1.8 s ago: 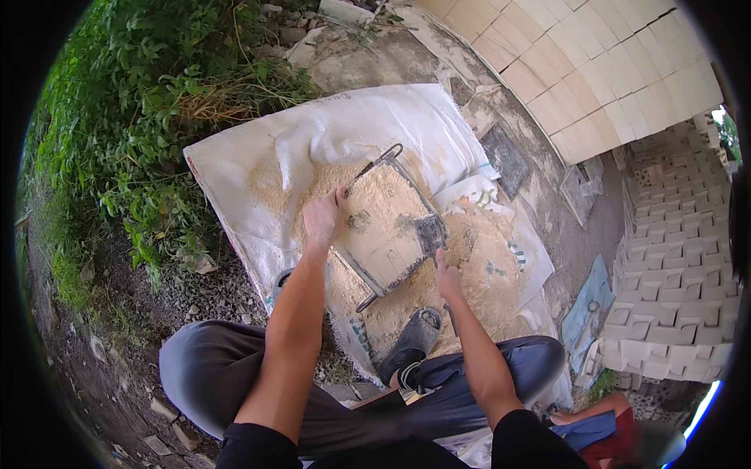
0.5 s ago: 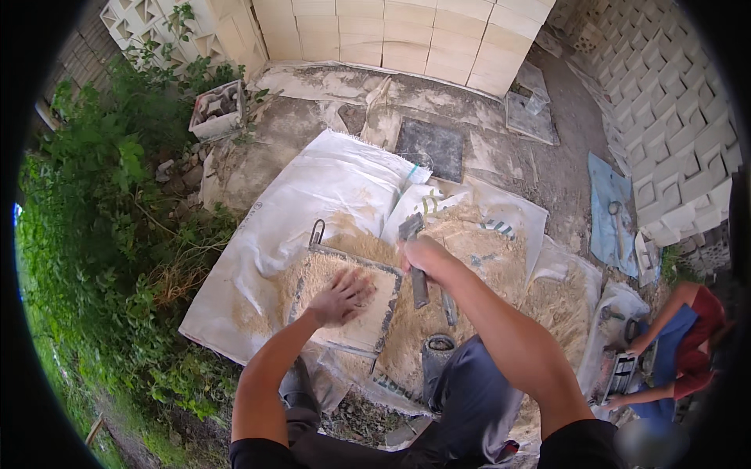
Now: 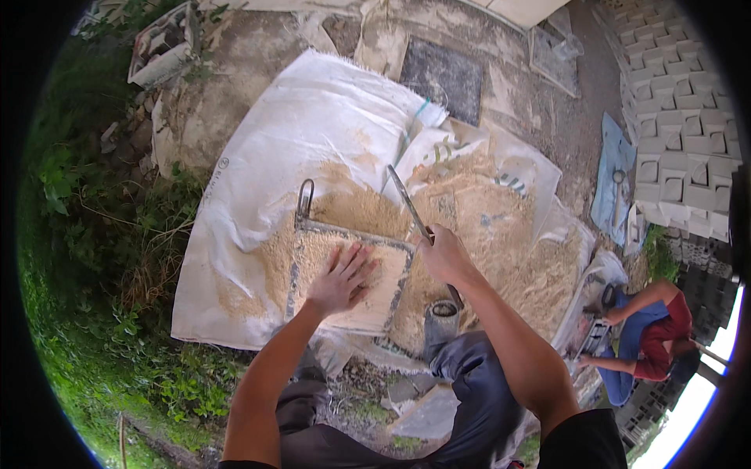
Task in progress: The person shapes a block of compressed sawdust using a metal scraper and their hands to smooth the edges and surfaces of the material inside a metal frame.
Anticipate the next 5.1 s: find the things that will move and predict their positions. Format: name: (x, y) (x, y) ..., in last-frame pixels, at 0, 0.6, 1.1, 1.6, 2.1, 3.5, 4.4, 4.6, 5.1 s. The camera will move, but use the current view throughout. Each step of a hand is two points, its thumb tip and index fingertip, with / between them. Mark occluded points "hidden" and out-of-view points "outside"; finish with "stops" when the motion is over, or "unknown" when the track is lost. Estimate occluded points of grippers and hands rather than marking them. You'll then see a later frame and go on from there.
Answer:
long flat metal tamper with a wide head: (421, 231) (442, 259) (428, 139) (433, 150) stops
metal trowel scraper: (454, 265) (454, 265) (454, 265) (454, 265) (454, 265) (466, 232) (265, 238) (271, 228) (279, 245)
white woven sack with green stripes: (287, 193) (287, 193) (287, 193) (287, 193) (288, 240) (273, 237) (293, 234) (292, 238) (281, 226)
left hand: (369, 291)/(375, 260) (374, 293)/(380, 264) (373, 288)/(382, 261) (302, 329)/(295, 317) (233, 328)/(236, 331) (277, 301)/(259, 282) (240, 268)/(203, 259) (239, 266)/(208, 260) (263, 290)/(259, 285)
right hand: (418, 237)/(428, 244) (448, 306)/(451, 312) (452, 187)/(458, 167) (462, 249)/(478, 236) (330, 355)/(339, 353) (487, 251)/(491, 238) (286, 221)/(281, 216) (292, 214)/(288, 209) (299, 234)/(299, 230)

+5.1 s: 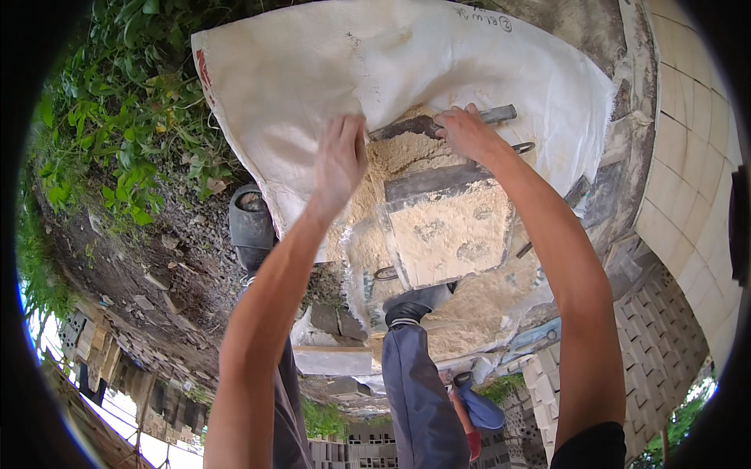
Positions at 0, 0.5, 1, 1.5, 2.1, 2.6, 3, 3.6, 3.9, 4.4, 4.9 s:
metal trowel scraper: (437, 124) (485, 171) (540, 217) (504, 213) (512, 189) (524, 236) (518, 269) (499, 223) (504, 219) (505, 262) (487, 277)
left hand: (361, 131)/(365, 122) (354, 187)/(363, 172) (442, 130)/(437, 119) (473, 201)/(473, 162) (469, 205)/(461, 164) (481, 196)/(477, 155) (485, 230)/(500, 195) (474, 221)/(483, 181) unknown
right hand: (442, 131)/(441, 125) (497, 174)/(493, 162) (536, 227)/(536, 233) (497, 222)/(495, 223) (507, 198)/(503, 197) (524, 243)/(521, 239) (510, 274)/(508, 275) (496, 229)/(494, 232) (502, 226)/(502, 228) (500, 273)/(496, 273) (482, 281)/(483, 283)

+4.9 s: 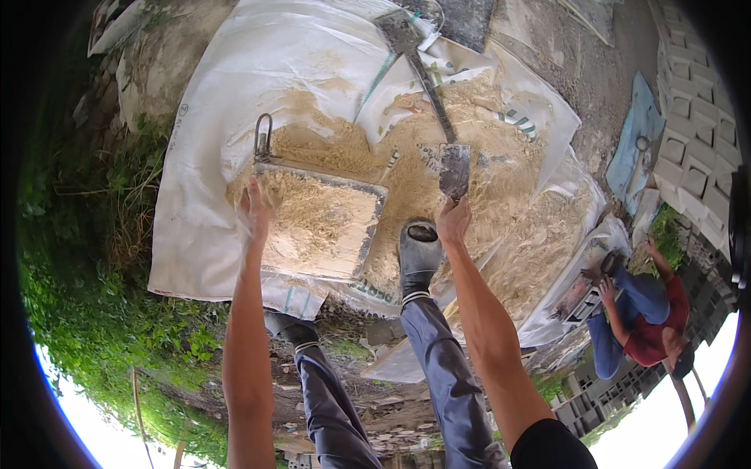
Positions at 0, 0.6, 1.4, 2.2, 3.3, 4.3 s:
white woven sack with green stripes: (252, 141) (252, 141) (252, 141) (252, 141) (218, 225) (221, 202)
white woven sack with green and red lettering: (452, 176) (452, 176) (452, 176) (452, 176) (410, 230) (435, 188)
left hand: (254, 183)/(259, 191) (352, 204)/(342, 188) (326, 175)/(318, 171) (301, 183)/(300, 166) (259, 295)/(260, 292) (264, 236)/(235, 229)
right hand: (449, 197)/(459, 195) (330, 274)/(321, 277) (321, 259)/(316, 259) (324, 261)/(319, 262) (347, 288)/(343, 296) (364, 264)/(381, 260)

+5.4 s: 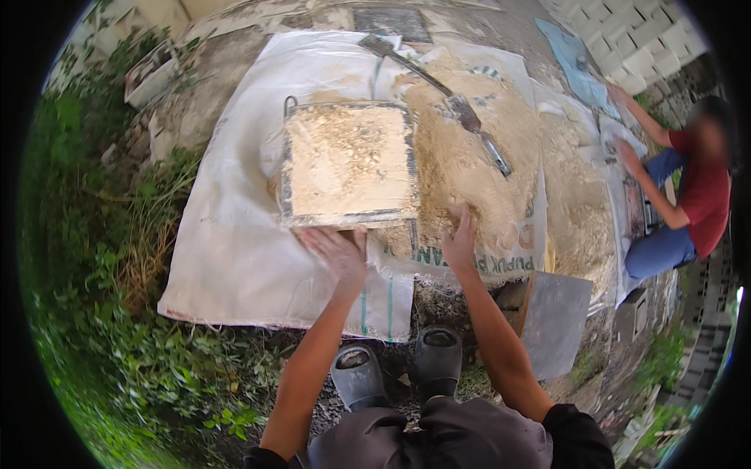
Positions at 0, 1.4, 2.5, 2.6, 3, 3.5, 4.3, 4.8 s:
metal trowel scraper: (476, 129) (476, 129) (431, 258) (435, 257) (459, 245) (406, 171) (467, 172) (471, 231)
left hand: (356, 229)/(320, 222) (405, 265)/(389, 238) (418, 251)/(404, 229) (422, 252)/(409, 231) (419, 274)/(414, 257) (309, 130)/(290, 122) (349, 139)/(341, 118) (425, 269)/(411, 242)
right hand: (443, 230)/(464, 204) (476, 154)/(486, 143) (437, 268)/(443, 258) (437, 270)/(443, 260) (453, 261)/(461, 254) (404, 201)/(412, 187) (464, 207)/(475, 188) (465, 258)/(475, 248)

